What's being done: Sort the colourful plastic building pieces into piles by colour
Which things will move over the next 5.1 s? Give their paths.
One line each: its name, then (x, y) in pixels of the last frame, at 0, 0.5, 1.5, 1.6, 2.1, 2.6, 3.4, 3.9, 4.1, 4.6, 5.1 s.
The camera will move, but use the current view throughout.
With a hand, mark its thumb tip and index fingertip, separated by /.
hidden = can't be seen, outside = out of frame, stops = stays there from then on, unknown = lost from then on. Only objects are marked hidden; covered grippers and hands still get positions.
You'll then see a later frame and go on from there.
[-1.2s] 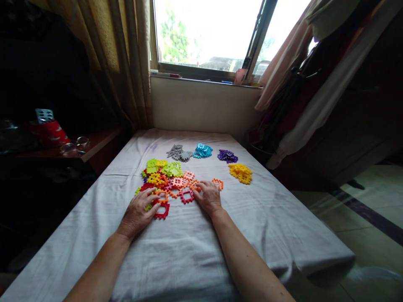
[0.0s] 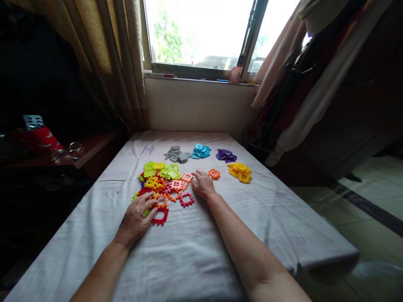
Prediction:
orange lattice piece: (188, 178) (203, 171) (213, 172) (214, 172) (214, 173) (214, 173) hidden hidden hidden hidden hidden
orange lattice piece: (182, 184) (196, 177) (198, 183) (198, 183) (198, 182) (216, 183) (210, 166) (210, 168) (210, 168) (210, 168) hidden
orange window piece: (176, 185) (176, 185) (176, 185) (176, 185) (176, 185) (176, 185) (176, 185) (177, 185) (178, 183) (198, 171) (208, 167)
right hand: (194, 181)/(191, 175) (204, 177)/(204, 172) (213, 175)/(215, 170) (215, 174)/(218, 170) (198, 184)/(201, 179) (214, 184)/(216, 183) (208, 166)/(211, 165) (177, 186)/(180, 182) (178, 187)/(180, 184) (197, 176)/(199, 172) (204, 171)/(205, 168)

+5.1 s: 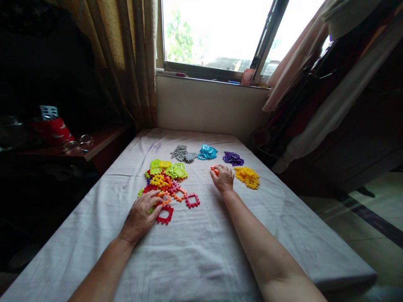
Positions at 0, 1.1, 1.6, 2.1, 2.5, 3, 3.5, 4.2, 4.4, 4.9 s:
orange open frame piece: (179, 195) (219, 179) (220, 180) (220, 180) hidden hidden hidden hidden hidden hidden
orange open frame piece: (166, 199) (166, 199) (170, 202) (168, 200) (216, 179) (218, 179) (226, 181) (226, 181) (226, 181) hidden
small orange frame piece: hidden hidden hidden hidden hidden hidden hidden (173, 177) (188, 174) (226, 179)
left hand: (161, 205)/(162, 201) (162, 205)/(164, 201) (165, 206)/(167, 202) (166, 206)/(168, 200) (163, 205)/(165, 192) (161, 203)/(163, 193) (158, 200)/(158, 193) (159, 202)/(161, 195) stops
right hand: (210, 172)/(211, 170) (216, 181)/(220, 180) (179, 201)/(178, 191) (170, 205)/(169, 203) (213, 182)/(212, 181) (216, 181)/(218, 179) (198, 181)/(195, 178) (172, 182)/(171, 175) (194, 177)/(192, 173) (233, 179)/(231, 177)

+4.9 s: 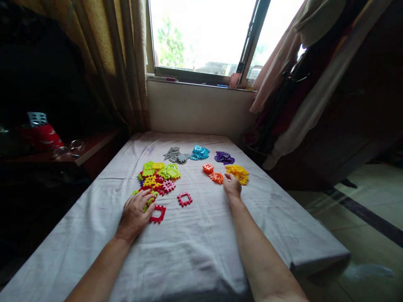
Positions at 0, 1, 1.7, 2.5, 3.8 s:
small orange piece: hidden hidden (179, 174) (214, 172) (212, 175)
left hand: (154, 202)/(155, 196) (172, 182)/(172, 174) (140, 177)/(139, 175) (140, 180)/(139, 182) (130, 173)/(133, 173)
right hand: (224, 177)/(222, 175) (182, 179)/(182, 177) (174, 182)/(177, 177) (215, 171)/(213, 171) (143, 181)/(144, 178)

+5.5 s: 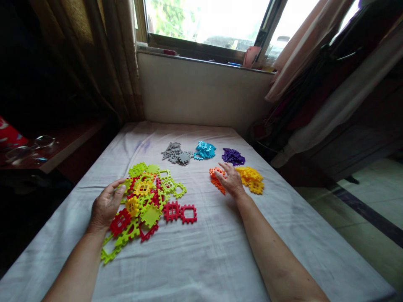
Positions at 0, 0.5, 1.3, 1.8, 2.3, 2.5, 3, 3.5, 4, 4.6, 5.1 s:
red square frame piece: (189, 214) (189, 214) (189, 214) (190, 213) (200, 182) (200, 180) (201, 181) (201, 181) hidden hidden hidden
red window piece: (172, 211) (172, 211) (172, 211) (172, 211) (172, 211) (172, 211) (173, 211) (204, 182) stops
red window piece: (120, 221) (120, 221) (120, 221) (120, 221) (120, 221) (120, 221) (120, 221) (120, 221) (120, 221) (125, 222) (168, 183)
left hand: (124, 186)/(124, 181) (124, 187)/(124, 181) (126, 187)/(127, 181) (130, 191)/(132, 185) (126, 189)/(128, 185) (126, 189)/(128, 185) (127, 190)/(130, 185) (128, 189)/(131, 185) (125, 189)/(128, 184) (114, 183)/(123, 182) (114, 183)/(122, 180)
right hand: (216, 171)/(218, 164) (232, 163)/(231, 161) (218, 175)/(216, 173) (187, 223)/(184, 205) (197, 184)/(202, 178) (198, 181)/(204, 173) (175, 220)/(172, 207) (203, 184)/(207, 178) (174, 195)/(174, 187) (123, 236)/(118, 220) (166, 193)/(170, 182)

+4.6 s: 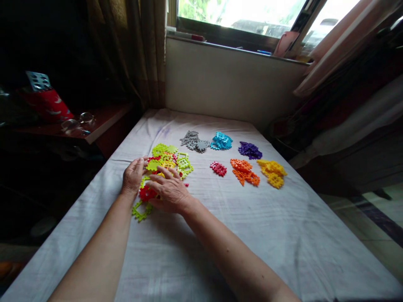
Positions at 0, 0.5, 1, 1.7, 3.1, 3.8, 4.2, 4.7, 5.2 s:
red window piece: (147, 193) (186, 165) (217, 169) (218, 168) hidden hidden hidden hidden hidden
red triangle piece: hidden (182, 186) (182, 186) (195, 183) (218, 166) hidden hidden hidden hidden
red arch frame piece: (169, 201) (169, 201) (169, 201) (169, 201) (198, 171) (217, 168) (216, 169) (216, 169) hidden
small red frame piece: hidden hidden hidden (154, 192) (154, 192) (154, 192) (156, 193) (172, 186) (218, 171)
left hand: (142, 158)/(147, 159) (142, 157)/(146, 157) (176, 192)/(179, 178) (152, 175)/(156, 166) (137, 160)/(140, 161) (139, 160)/(141, 161) (141, 161)/(144, 162) stops
right hand: (148, 201)/(145, 188) (185, 172)/(189, 163) (212, 171)/(211, 168) (200, 185)/(200, 184) (200, 177)/(202, 172) (217, 169)/(216, 170) (166, 195)/(159, 185) (178, 188)/(178, 184) (220, 169)/(223, 172)

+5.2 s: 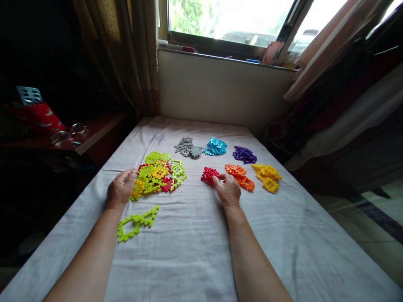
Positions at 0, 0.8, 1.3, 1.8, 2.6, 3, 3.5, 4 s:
red solid square piece: hidden (167, 185) (167, 189) (167, 191) (171, 188) (198, 182) (215, 188) (216, 189)
red window piece: hidden hidden (157, 183) (157, 183) (157, 183) (158, 181) (172, 185) (187, 194)
left hand: (134, 172)/(137, 173) (163, 188)/(164, 175) (146, 181)/(146, 179) (159, 193)/(158, 178) (159, 193)/(157, 179) (158, 186)/(158, 179) (168, 184)/(169, 182) (180, 191)/(181, 191)
right hand: (214, 176)/(218, 178) (171, 188)/(171, 179) (163, 194)/(165, 194) (164, 199)/(167, 193) (168, 190)/(172, 191) (203, 177)/(198, 177) (222, 182)/(220, 181) (192, 191)/(189, 188)

